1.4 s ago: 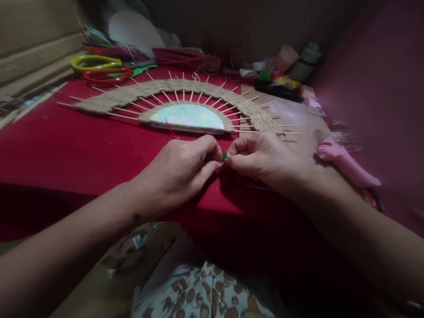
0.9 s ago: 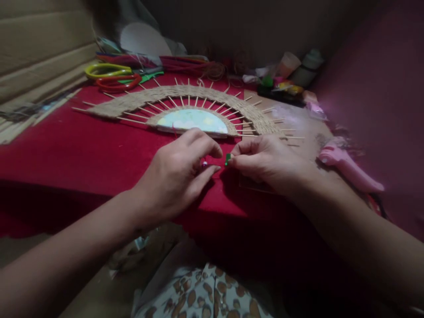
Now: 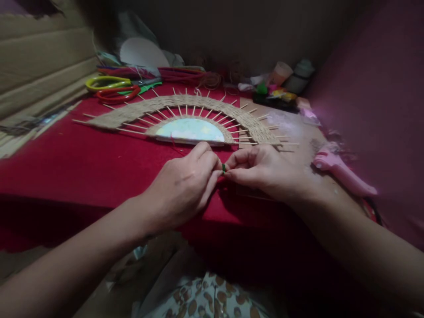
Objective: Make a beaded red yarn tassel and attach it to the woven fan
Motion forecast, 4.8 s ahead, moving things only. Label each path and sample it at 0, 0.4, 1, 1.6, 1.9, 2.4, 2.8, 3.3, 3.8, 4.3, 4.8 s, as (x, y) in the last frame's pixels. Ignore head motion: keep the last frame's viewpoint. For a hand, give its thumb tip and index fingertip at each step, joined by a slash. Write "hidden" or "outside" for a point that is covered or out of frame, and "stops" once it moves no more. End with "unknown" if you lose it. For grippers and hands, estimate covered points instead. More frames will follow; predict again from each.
beaded red yarn tassel with green wrap: (224, 169) (223, 163) (221, 165) (219, 171) (218, 167) (213, 175) (214, 175) (218, 167) (215, 169) (213, 169) (215, 166)
left hand: (217, 171)/(215, 175) (214, 165)/(217, 168) (216, 168)/(220, 176) (217, 174)/(218, 182) (218, 174)/(216, 177) (210, 180)/(210, 182) (213, 178)/(213, 181) (212, 170)/(216, 172) (209, 172)/(212, 176) (212, 175)/(210, 179) (211, 168)/(214, 173)
right hand: (225, 179)/(230, 179) (224, 170)/(233, 174) (220, 174)/(232, 175) (219, 180)/(228, 183) (220, 177)/(225, 178) (220, 179)/(219, 185) (222, 180)/(226, 191) (221, 168)/(228, 174) (220, 173)/(230, 176) (217, 171)/(218, 175) (218, 165)/(223, 173)

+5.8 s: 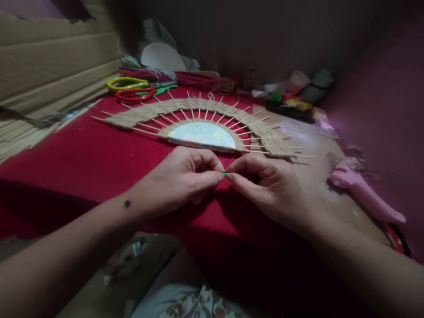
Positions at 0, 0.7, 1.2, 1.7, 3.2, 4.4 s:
beaded red yarn tassel with green wrap: (225, 174) (226, 172) (242, 169) (240, 173) (227, 168) (231, 173)
pink hot glue gun: (362, 190) (362, 190) (362, 190) (353, 178) (314, 195) hidden
left hand: (226, 178)/(222, 182) (228, 174)/(221, 180) (230, 179)/(220, 182) (229, 181)/(219, 184) (217, 175)/(217, 178) (217, 174)/(220, 179)
right hand: (231, 175)/(229, 179) (230, 172)/(233, 175) (354, 161)/(353, 134) (355, 187)/(354, 177) (287, 227)/(299, 249) unknown

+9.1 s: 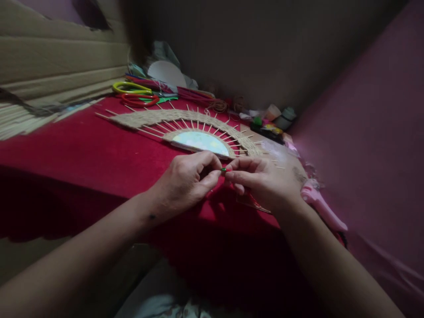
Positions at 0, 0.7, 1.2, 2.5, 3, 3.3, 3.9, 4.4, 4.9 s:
left hand: (217, 172)/(219, 176) (217, 174)/(220, 178) (220, 171)/(220, 175) (221, 173)/(217, 171) (219, 174)/(219, 174) (219, 172)/(222, 173) (224, 172)/(229, 174) (226, 171)/(232, 175) (223, 171)/(230, 169)
right hand: (223, 175)/(225, 178) (226, 174)/(230, 176) (224, 171)/(229, 172) (220, 175)/(225, 176) (221, 175)/(225, 176) (222, 173)/(228, 175) (232, 171)/(232, 173) (235, 169)/(237, 173) (232, 171)/(233, 174)

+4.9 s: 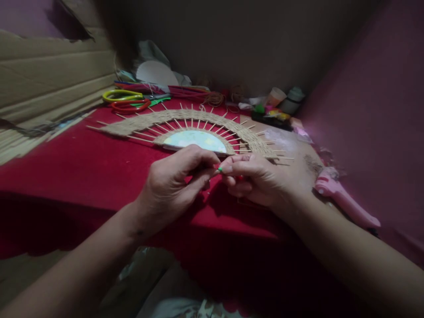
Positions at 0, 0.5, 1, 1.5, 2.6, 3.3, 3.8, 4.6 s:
beaded red yarn tassel with green wrap: (220, 170) (218, 169) (215, 171) (216, 169) (222, 161) (220, 168) stops
left hand: (216, 173)/(222, 169) (216, 167)/(212, 172) (216, 172)/(212, 176) (216, 171)/(207, 162) (172, 85)/(168, 107) (197, 161)/(198, 163) (206, 145)/(197, 152) (221, 164)/(216, 174)
right hand: (224, 172)/(227, 175) (218, 168)/(223, 172) (216, 172)/(220, 175) (216, 168)/(222, 171) (226, 160)/(235, 165) (226, 165)/(232, 166) (226, 165)/(230, 167) (219, 167)/(224, 171)

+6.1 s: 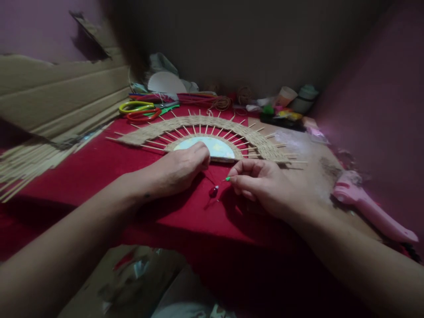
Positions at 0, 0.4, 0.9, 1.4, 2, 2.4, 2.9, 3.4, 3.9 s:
beaded red yarn tassel with green wrap: (223, 182) (222, 183) (224, 176) (224, 175) (226, 172) (228, 166) (251, 147) (273, 114) (271, 87)
left hand: (202, 166)/(202, 170) (203, 164)/(204, 167) (202, 151)/(199, 149) (201, 149)/(199, 148) (192, 168)/(191, 170) (198, 140)/(192, 149) (201, 101)/(193, 114) outside/(227, 28) outside
right hand: (230, 183)/(231, 181) (229, 182)/(233, 180) (232, 175)/(235, 177) (232, 174)/(235, 176) (235, 171)/(240, 172) (239, 171)/(242, 171) (270, 166)/(261, 161) (289, 123)/(276, 128) (271, 103)/(274, 125)

